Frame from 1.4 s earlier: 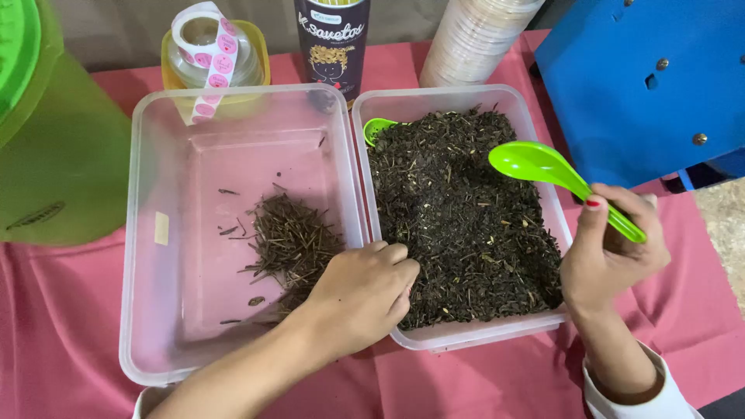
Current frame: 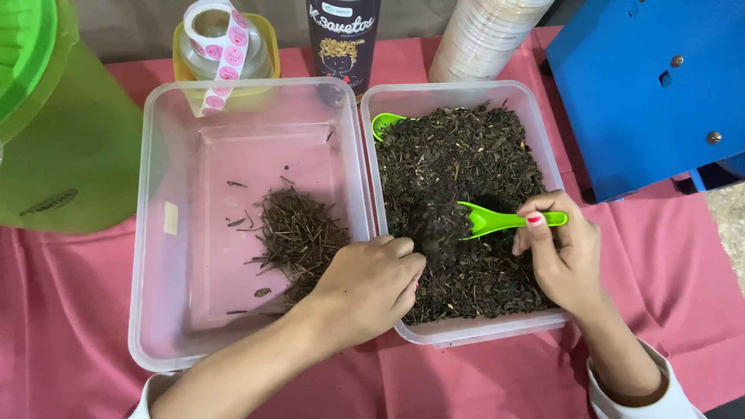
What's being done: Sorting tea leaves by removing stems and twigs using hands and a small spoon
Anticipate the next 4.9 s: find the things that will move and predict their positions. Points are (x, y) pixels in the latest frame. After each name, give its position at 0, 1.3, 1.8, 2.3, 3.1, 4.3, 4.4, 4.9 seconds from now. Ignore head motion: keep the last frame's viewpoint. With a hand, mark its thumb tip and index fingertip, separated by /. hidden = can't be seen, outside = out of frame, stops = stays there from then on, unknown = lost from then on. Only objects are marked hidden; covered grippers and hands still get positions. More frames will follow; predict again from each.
green plastic spoon: (508, 220) (542, 223) (518, 222) (514, 224) (519, 217) (517, 209) (516, 218) (512, 250)
left hand: (412, 278)/(402, 285) (410, 282)/(406, 279) (412, 278)/(402, 285) (415, 279)/(403, 284) (416, 255)/(412, 254) (413, 254)/(409, 250) (414, 253)/(415, 244) (435, 263)/(440, 249)
right hand: (533, 213)/(521, 214) (561, 241)/(557, 240) (536, 218)/(536, 229) (536, 200)/(532, 213) (560, 194)/(557, 210) (558, 207)/(548, 213) (563, 206)/(552, 217) (566, 234)/(550, 248)

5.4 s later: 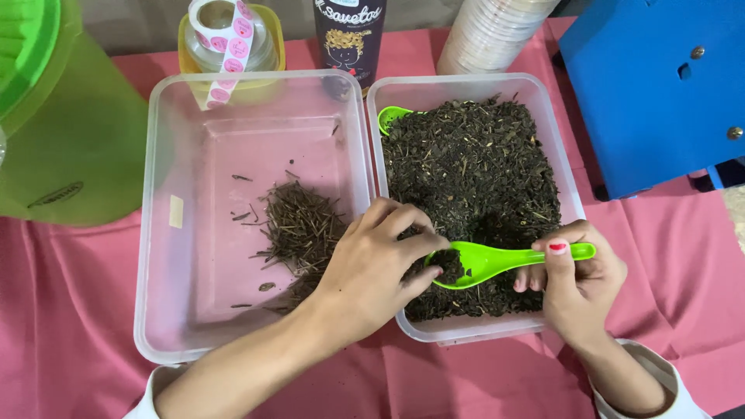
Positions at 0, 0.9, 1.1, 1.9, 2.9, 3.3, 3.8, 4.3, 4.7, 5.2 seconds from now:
green plastic spoon: (509, 258) (503, 260) (503, 261) (494, 268) (493, 260) (501, 251) (500, 251) stops
left hand: (441, 271)/(446, 247) (447, 271)/(447, 268) (456, 269)/(454, 267) (442, 285)/(443, 278) (448, 270)/(452, 268) (429, 261)/(429, 228) (427, 258)/(429, 255) (438, 258)/(437, 254) (410, 236)/(413, 227) (435, 270)/(437, 265)
right hand: (556, 236)/(540, 253) (548, 236)/(536, 252) (547, 236)/(535, 252) (525, 251)/(518, 258) (530, 238)/(522, 253) (547, 225)/(534, 240) (545, 226)/(531, 241) stops

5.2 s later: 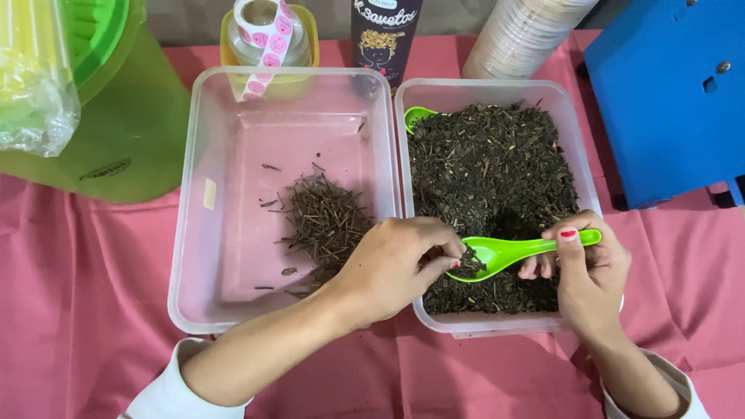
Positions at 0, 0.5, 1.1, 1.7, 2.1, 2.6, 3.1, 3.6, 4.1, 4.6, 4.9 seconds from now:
green plastic spoon: (516, 249) (518, 250) (521, 252) (537, 233) (515, 268) (551, 215) (550, 251) (528, 253) (569, 139) (551, 215) (515, 241)
left hand: (458, 262)/(460, 257) (456, 249)/(452, 249) (349, 236)/(351, 241) (438, 255)/(442, 251) (438, 266)/(431, 255) (431, 268)/(430, 258) (430, 268)/(430, 261) (431, 266)/(429, 263) stops
right hand: (564, 226)/(549, 241) (564, 225)/(550, 244) (573, 227)/(555, 240) (536, 278)/(536, 271) (547, 289)/(528, 280) (570, 237)/(554, 240) (572, 283)/(558, 270) (553, 237)/(545, 248) (591, 179)/(576, 155) (543, 238)/(545, 234) (511, 275)/(513, 258)

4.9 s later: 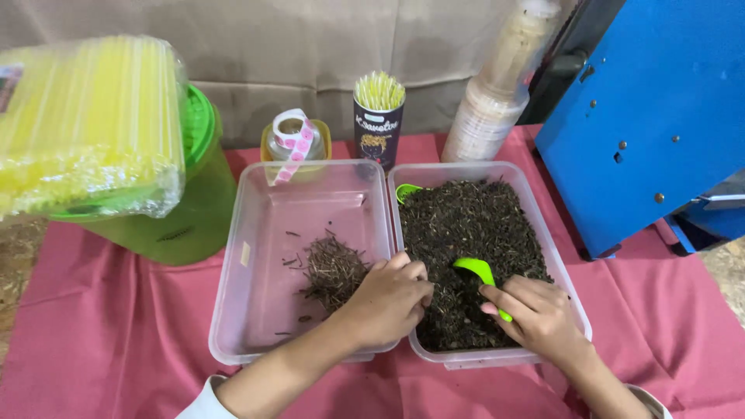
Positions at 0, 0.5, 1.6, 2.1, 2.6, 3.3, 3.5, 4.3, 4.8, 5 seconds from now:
green plastic spoon: (484, 277) (483, 279) (486, 269) (494, 228) (470, 229) (457, 181) (435, 187) (449, 190) (419, 206) (422, 204)
left hand: (420, 306)/(423, 308) (419, 307)/(423, 309) (420, 304)/(423, 309) (423, 307)/(427, 308) (428, 314)/(426, 305) (432, 321)/(437, 298) (432, 323)/(434, 300) (436, 312)/(432, 301) stops
right hand: (484, 305)/(485, 292) (479, 306)/(480, 293) (493, 293)/(483, 273) (506, 237)/(493, 219) (485, 245)/(465, 229) (476, 196)/(459, 179) (456, 202)/(437, 188) (468, 206)/(449, 194) (424, 220)/(418, 211) (430, 215)/(421, 206)

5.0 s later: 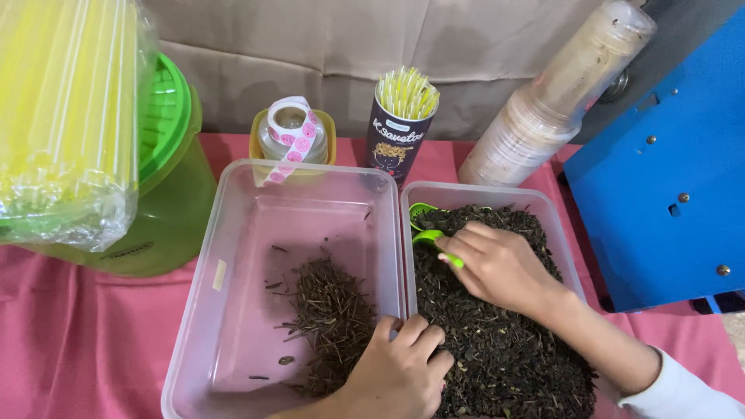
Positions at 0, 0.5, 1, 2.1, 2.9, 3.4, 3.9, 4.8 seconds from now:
green plastic spoon: (438, 241) (448, 245) (511, 269) (537, 289) (530, 271) (447, 249) (437, 250) (448, 253)
left hand: (443, 372)/(434, 365) (445, 375)/(436, 366) (445, 375)/(446, 371) (447, 382)/(445, 383) (449, 389)/(439, 379) stops
right hand: (446, 256)/(436, 243) (458, 239)/(446, 239) (525, 256)/(509, 262) (574, 281)/(555, 284) (557, 301)/(540, 283) (453, 276)/(444, 257) (456, 284)/(429, 258) (465, 266)/(450, 256)

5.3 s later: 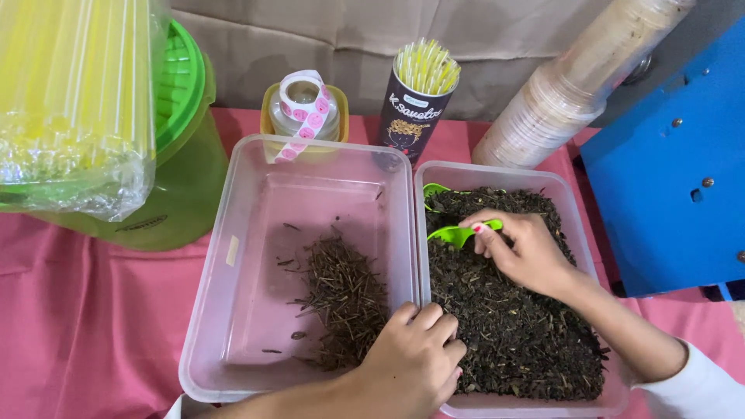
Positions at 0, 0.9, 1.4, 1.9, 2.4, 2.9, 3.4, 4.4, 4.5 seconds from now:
green plastic spoon: (464, 233) (547, 297) (553, 312) (540, 324) (540, 308) (552, 309) (528, 315) (533, 274) (529, 263)
left hand: (458, 370)/(448, 360) (473, 359)/(477, 351) (490, 348)/(490, 318) (476, 335)/(477, 318) (465, 333)/(470, 324) (448, 335)/(457, 320) (445, 343)/(454, 335) (440, 349)/(450, 335) (439, 349)/(450, 333)
right hand: (478, 228)/(462, 227) (589, 278)/(561, 284) (613, 301)/(576, 303) (589, 309)/(558, 314) (567, 332)/(548, 318) (566, 364)/(556, 342) (543, 351)/(532, 335) (557, 290)/(540, 275) (553, 278)/(535, 262)

